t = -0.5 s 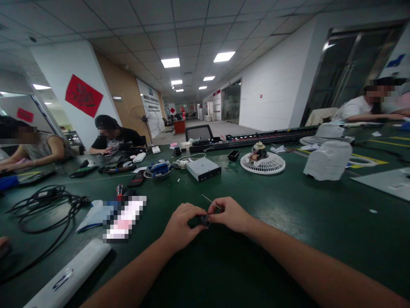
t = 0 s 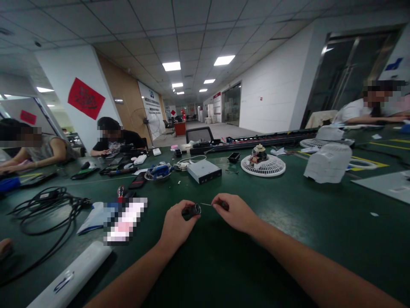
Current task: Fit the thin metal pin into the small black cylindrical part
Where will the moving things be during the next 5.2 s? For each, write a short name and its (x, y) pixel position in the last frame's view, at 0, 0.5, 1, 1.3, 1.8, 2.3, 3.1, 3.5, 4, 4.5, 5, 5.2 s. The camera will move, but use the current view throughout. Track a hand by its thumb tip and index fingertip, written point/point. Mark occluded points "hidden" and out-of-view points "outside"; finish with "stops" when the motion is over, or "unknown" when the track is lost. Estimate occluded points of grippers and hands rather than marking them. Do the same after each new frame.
small black cylindrical part: (191, 211) (194, 216) (194, 215) (196, 217) (192, 214) (194, 215) (198, 217) (201, 218) (197, 218) (197, 214) (201, 218) (202, 220)
thin metal pin tool with dark handle: (213, 205) (213, 216) (214, 211) (214, 214) (219, 201) (215, 205) (212, 206) (213, 205) (208, 213) (211, 211) (209, 209) (210, 207)
small round end cap: hidden hidden hidden (208, 216) (212, 208) (210, 211) (206, 216) (206, 217) hidden hidden hidden hidden
left hand: (198, 216)/(196, 207) (198, 220)/(199, 211) (199, 221)/(201, 212) (199, 222)/(202, 213) (197, 219)/(197, 210) (198, 221)/(199, 212) (203, 224)/(203, 213) (204, 225)/(204, 212) (204, 223)/(204, 211) (203, 221)/(202, 211) (203, 223)/(206, 213) (203, 225)/(205, 214)
right hand: (215, 206)/(212, 207) (214, 216)/(211, 217) (215, 213)/(214, 216) (214, 216)/(212, 218) (214, 207)/(217, 206) (214, 210)/(212, 210) (208, 216)/(205, 216) (207, 218)/(209, 217) (209, 216)/(206, 214) (207, 213)/(208, 216) (209, 217)/(211, 219) (208, 218)/(211, 215)

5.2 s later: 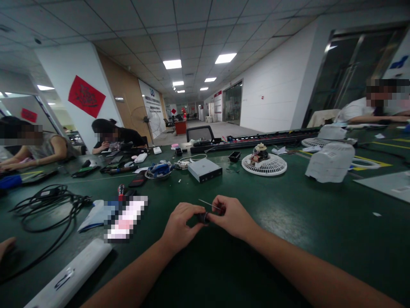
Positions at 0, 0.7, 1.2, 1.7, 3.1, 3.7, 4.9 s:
small black cylindrical part: (203, 218) (191, 212) (197, 216) (199, 220) (198, 218) (191, 212) (196, 221)
thin metal pin tool with dark handle: (211, 205) (212, 210) (206, 210) (209, 215) stops
left hand: (204, 223)/(206, 213) (196, 216)/(196, 209) (202, 221)/(202, 214) (202, 225)/(204, 217) (198, 222)/(202, 215) (194, 215)/(195, 207) (199, 222)/(197, 223)
right hand: (209, 216)/(212, 214) (215, 210)/(209, 210) (213, 214)/(207, 214) (211, 216)/(212, 219) (213, 219)/(213, 221) (207, 223)/(203, 218) (204, 223)/(200, 220)

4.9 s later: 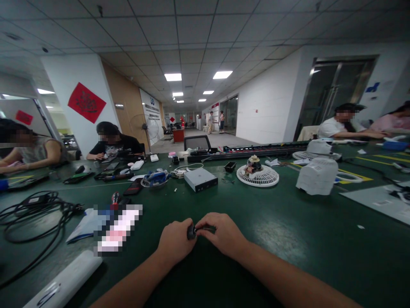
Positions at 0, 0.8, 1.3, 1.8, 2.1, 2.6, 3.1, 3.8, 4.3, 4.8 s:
small black cylindrical part: (191, 232) (194, 246) (193, 240) (187, 228) (187, 227) (191, 234) (192, 233) (188, 228) (191, 231) (194, 236)
thin metal pin tool with dark handle: (204, 228) (207, 234) (203, 231) (201, 222) (200, 220) (198, 233) (199, 231) (198, 244) (205, 227) (207, 223)
left hand: (194, 233)/(192, 234) (199, 246)/(199, 244) (197, 243)/(198, 239) (192, 227)/(186, 232) (193, 227)/(188, 231) (193, 234)/(191, 236) (193, 235)/(191, 236) (192, 229)/(187, 232) (192, 232)/(190, 233) (199, 238)/(197, 236)
right hand: (199, 234)/(195, 230) (201, 244)/(200, 240) (199, 240)/(199, 233) (205, 223)/(199, 223) (204, 224)/(200, 221) (202, 235)/(201, 237) (203, 233)/(204, 237) (198, 253)/(198, 247) (207, 231)/(196, 230) (202, 235)/(197, 229)

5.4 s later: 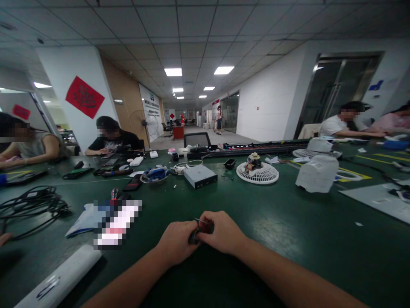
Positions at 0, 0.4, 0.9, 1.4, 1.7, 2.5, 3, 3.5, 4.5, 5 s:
small black cylindrical part: (194, 237) (186, 223) (188, 228) (188, 228) (189, 228) (186, 224) (190, 226) (196, 231) (190, 223) (192, 226)
thin metal pin tool with dark handle: (204, 224) (200, 214) (200, 227) (199, 225) (200, 225) (206, 220) (205, 221) (205, 216) (205, 219) (205, 225)
left hand: (199, 240)/(199, 235) (192, 223)/(186, 227) (192, 228)/(189, 230) (191, 228)/(188, 231) (191, 230)/(188, 232) (190, 224)/(185, 228) (193, 229)/(190, 228) (199, 237)/(202, 228) (195, 227)/(196, 220) (195, 230)/(198, 222)
right hand: (199, 236)/(200, 230) (205, 216)/(200, 217) (202, 229)/(198, 229) (202, 228)/(200, 231) (202, 228)/(200, 231) (204, 225)/(206, 223) (200, 228)/(196, 226) (202, 229)/(203, 223) (208, 222)/(205, 224) (206, 225)/(204, 229)

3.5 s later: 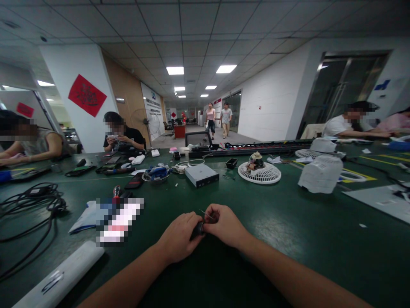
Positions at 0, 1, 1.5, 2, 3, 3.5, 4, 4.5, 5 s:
small black cylindrical part: (198, 229) (192, 221) (193, 224) (189, 220) (196, 230) (189, 217) (193, 221) (188, 219) (193, 224)
thin metal pin tool with dark handle: (207, 215) (207, 218) (206, 223) (205, 232) (208, 223) (206, 215) (207, 218) (208, 222) (208, 218)
left hand: (201, 236)/(203, 226) (197, 226)/(198, 218) (197, 229)/(199, 221) (192, 223)/(192, 217) (202, 237)/(203, 226) (196, 222)/(195, 215) (197, 227)/(199, 218) (192, 223)/(194, 216) (199, 228)/(199, 220)
right hand: (203, 228)/(205, 222) (209, 221)/(206, 223) (208, 224)/(206, 227) (202, 236)/(202, 234) (204, 228)/(204, 220) (208, 216)/(205, 217) (208, 220)/(205, 222) (204, 231)/(206, 222) (205, 219)/(200, 219)

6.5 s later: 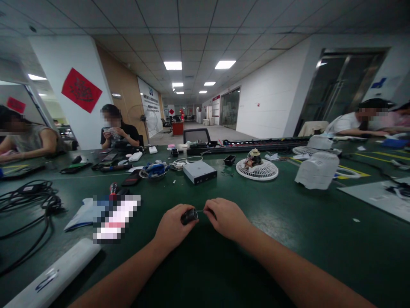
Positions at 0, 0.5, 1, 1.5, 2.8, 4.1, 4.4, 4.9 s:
thin metal pin tool with dark handle: (203, 210) (205, 218) (208, 231) (206, 215) (206, 208) (205, 224) (202, 217) (203, 215)
left hand: (195, 221)/(196, 212) (195, 224)/(198, 214) (190, 220)/(192, 212) (200, 229)/(200, 218) (193, 219)/(192, 208) (191, 221)/(193, 210) (191, 220)/(194, 211) (194, 224)/(198, 218)
right hand: (208, 213)/(207, 215) (207, 218)/(206, 219) (207, 249)/(212, 238) (202, 221)/(200, 219) (209, 212)/(204, 209) (202, 236)/(207, 225) (203, 222)/(202, 219) (199, 218)/(195, 217)

